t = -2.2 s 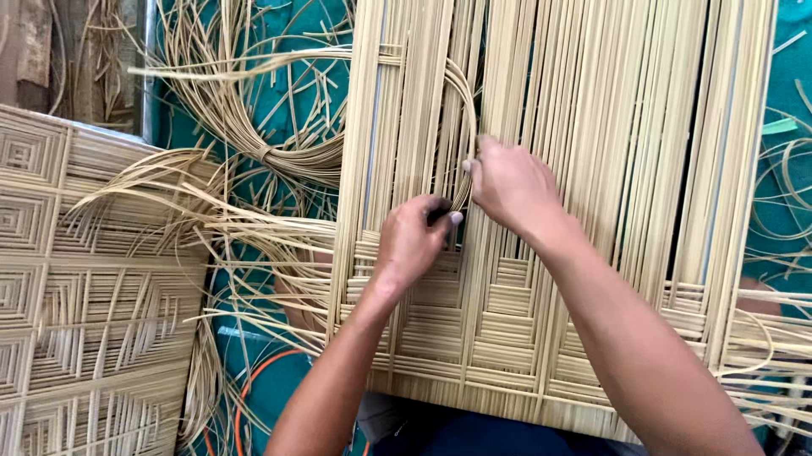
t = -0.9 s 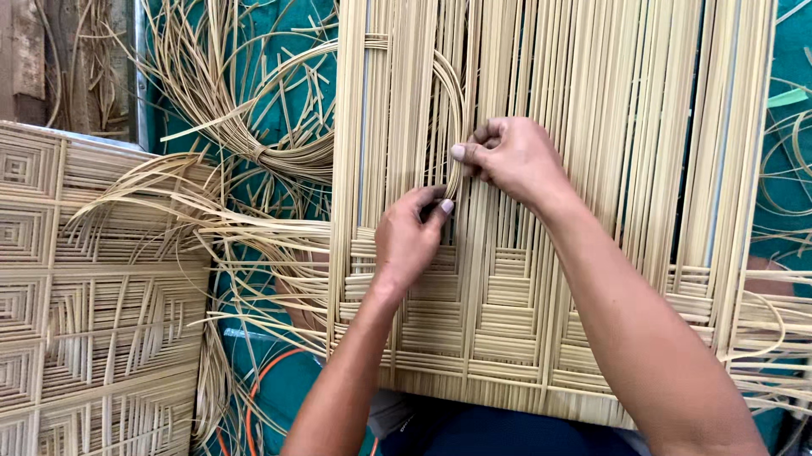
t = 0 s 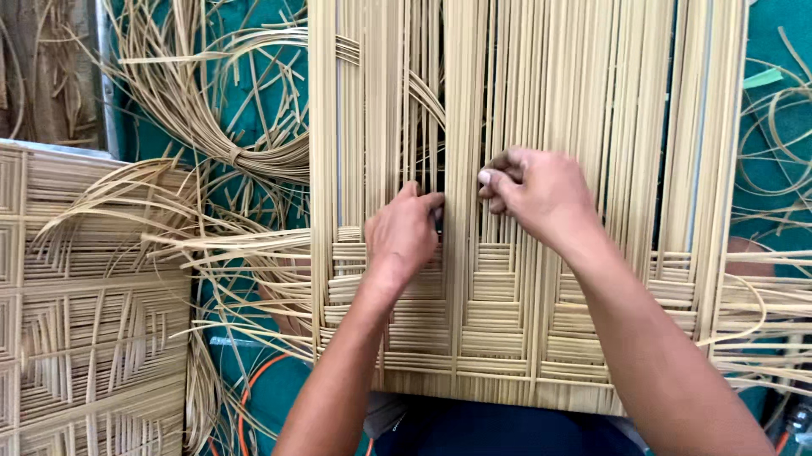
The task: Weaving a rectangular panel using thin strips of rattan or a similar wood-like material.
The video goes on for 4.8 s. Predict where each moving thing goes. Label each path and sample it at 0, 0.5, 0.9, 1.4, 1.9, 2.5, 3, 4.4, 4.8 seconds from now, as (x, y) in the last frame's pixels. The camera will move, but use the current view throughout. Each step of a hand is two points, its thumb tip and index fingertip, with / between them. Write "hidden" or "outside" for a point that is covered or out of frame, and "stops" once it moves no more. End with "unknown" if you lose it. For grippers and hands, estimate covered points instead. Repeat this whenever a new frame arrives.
small bunch of thin rattan strips: (428, 99) (425, 101) (431, 110) (536, 154) (539, 129) (470, 150) (475, 137) (633, 198) (663, 141)
left hand: (434, 217)/(449, 210) (432, 215)/(445, 204) (436, 219)/(451, 212) (430, 204)/(440, 193) outside (504, 207)/(498, 209) (504, 209)/(500, 208) (515, 227)/(528, 220) (711, 195)/(668, 137)
right hand: (493, 178)/(487, 172) (487, 156)/(478, 113) (477, 164)/(465, 149) (550, 209)/(554, 184) (538, 221)/(536, 199) (540, 190)/(533, 183) (527, 164)/(513, 161) (643, 183)/(717, 121) (633, 216)/(650, 211)

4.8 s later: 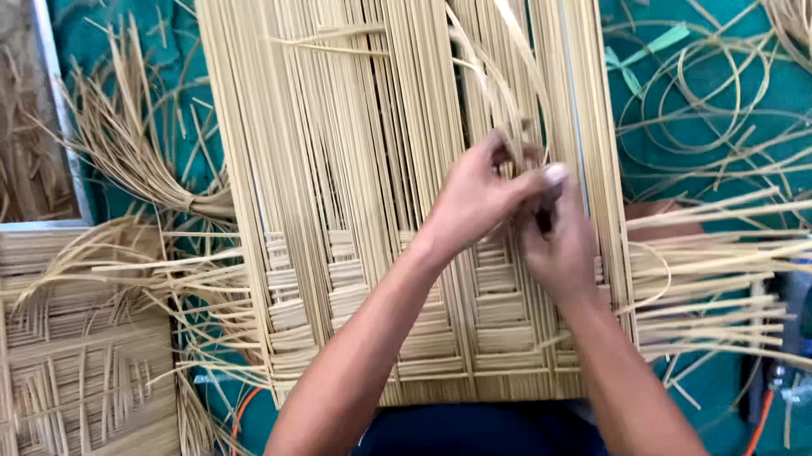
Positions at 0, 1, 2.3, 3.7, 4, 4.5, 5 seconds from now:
small bunch of thin rattan strips: (518, 133) (464, 165) (487, 140) (533, 104) (532, 87) (611, 193) (656, 166)
left hand: (546, 179)/(516, 130) (480, 214)/(481, 216) (500, 209)/(498, 205) (498, 210)/(507, 206) (497, 215)/(511, 199) (495, 220)/(506, 220) (605, 234)/(608, 167)
right hand: (524, 204)/(534, 198) (494, 173)/(495, 165) (572, 185)/(558, 176) (548, 179)/(529, 161) (541, 176)/(534, 92) (648, 172)/(657, 168) (638, 163)/(651, 153)

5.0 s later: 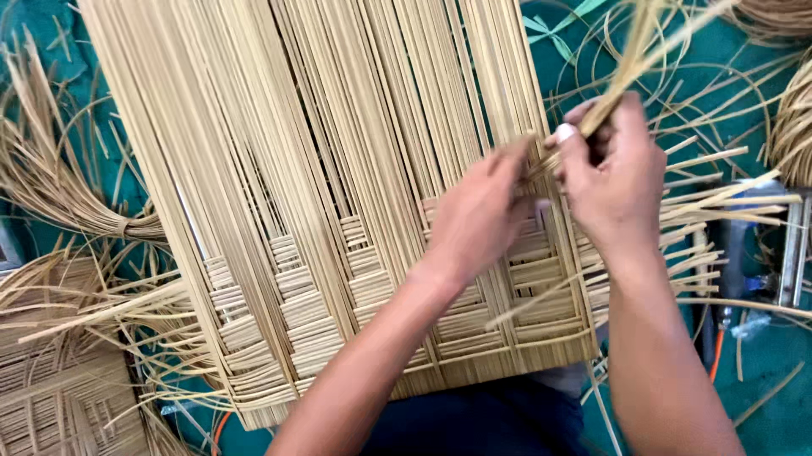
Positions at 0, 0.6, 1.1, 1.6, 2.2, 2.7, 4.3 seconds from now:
small bunch of thin rattan strips: (584, 129) (484, 119) (480, 120) (473, 122) (470, 111) (508, 123) (588, 146)
left hand: (544, 203)/(540, 135) (508, 163)/(488, 173) (500, 145)/(495, 160) (491, 144)/(495, 154) (489, 137)/(486, 146) (503, 140)/(498, 143) (506, 179)/(511, 164)
right hand: (566, 128)/(576, 117) (525, 181)/(549, 122) (514, 164)/(533, 134) (524, 165)/(535, 145) (519, 160)/(536, 137) (514, 154)/(513, 137) (626, 131)/(621, 122)

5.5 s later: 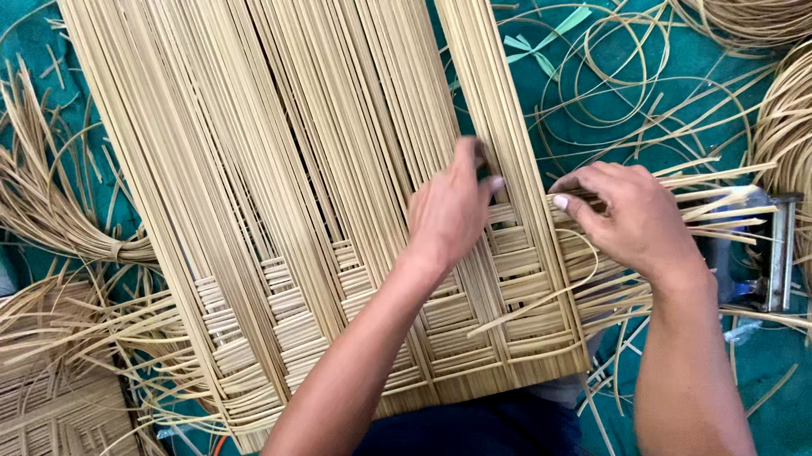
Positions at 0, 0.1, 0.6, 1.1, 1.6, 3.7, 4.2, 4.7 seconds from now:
small bunch of thin rattan strips: (558, 201) (556, 203) (497, 202) (415, 228) (415, 214) (336, 246) (349, 238) (373, 227)
left hand: (501, 178)/(481, 154) (496, 164)/(471, 133) (361, 195)/(358, 173) (356, 268)/(340, 234) (422, 247)/(419, 236) (182, 313)/(189, 306) (161, 319)/(169, 320) (154, 321)/(155, 323)
right hand: (559, 199)/(556, 194) (559, 201)/(556, 195) (563, 170)/(553, 167) (489, 208)/(489, 185) (563, 189)/(559, 174) unknown

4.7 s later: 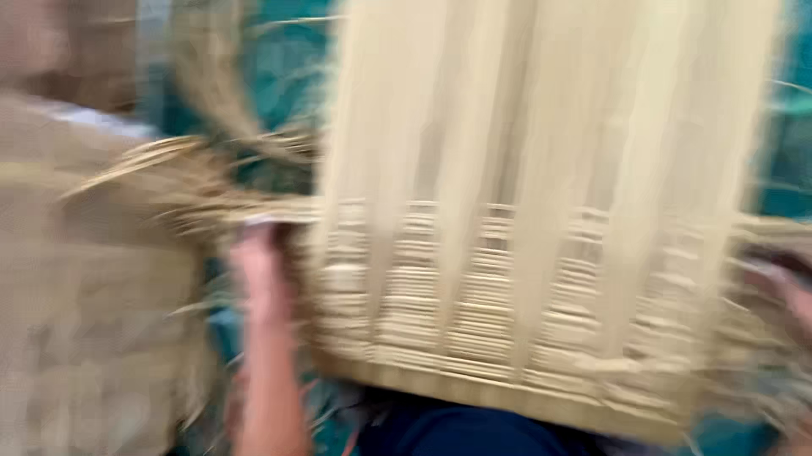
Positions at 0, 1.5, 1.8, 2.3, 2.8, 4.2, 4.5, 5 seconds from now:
left hand: (277, 216)/(274, 219) (290, 165)/(297, 171) (303, 154)/(309, 186) (281, 166)/(282, 174) (274, 153)/(276, 162) (286, 160)/(277, 159) (287, 158)/(283, 165) (288, 159)/(279, 157)

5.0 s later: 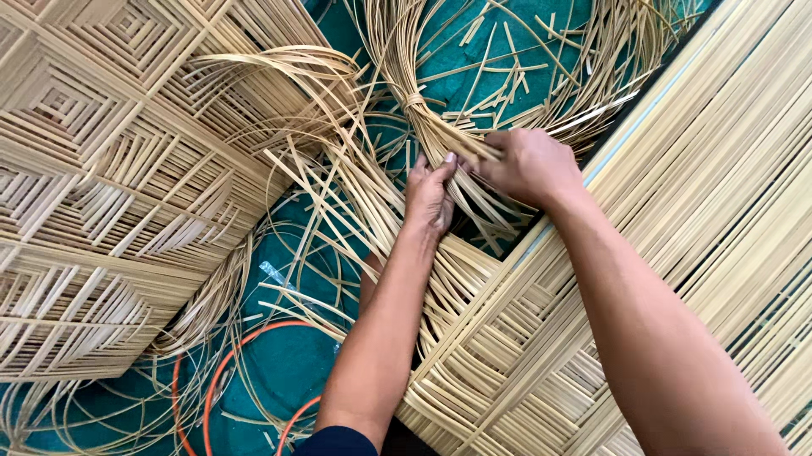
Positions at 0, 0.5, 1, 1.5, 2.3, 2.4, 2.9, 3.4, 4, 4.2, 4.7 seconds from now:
second bunch of long rattan strips: (463, 142) (466, 152) outside outside (771, 308) (775, 315) (759, 328) (736, 311) (661, 307) (674, 301) (693, 335)
left hand: (451, 157)/(434, 144) (447, 159)/(451, 134) outside (790, 374)/(798, 386) (796, 350)/outside (791, 337)/outside (775, 395)/(788, 402) (677, 408)/(670, 411) (653, 380)/(650, 383) (624, 365)/(623, 364) (624, 408)/(624, 406)
right hand: (474, 166)/(479, 162) (489, 162)/(481, 167) outside outside/(790, 377) (689, 455)/(644, 435) outside outside/(730, 414) (743, 413)/(740, 394) (650, 361)/(649, 354) (681, 389)/(686, 370) (686, 440)/(686, 437)

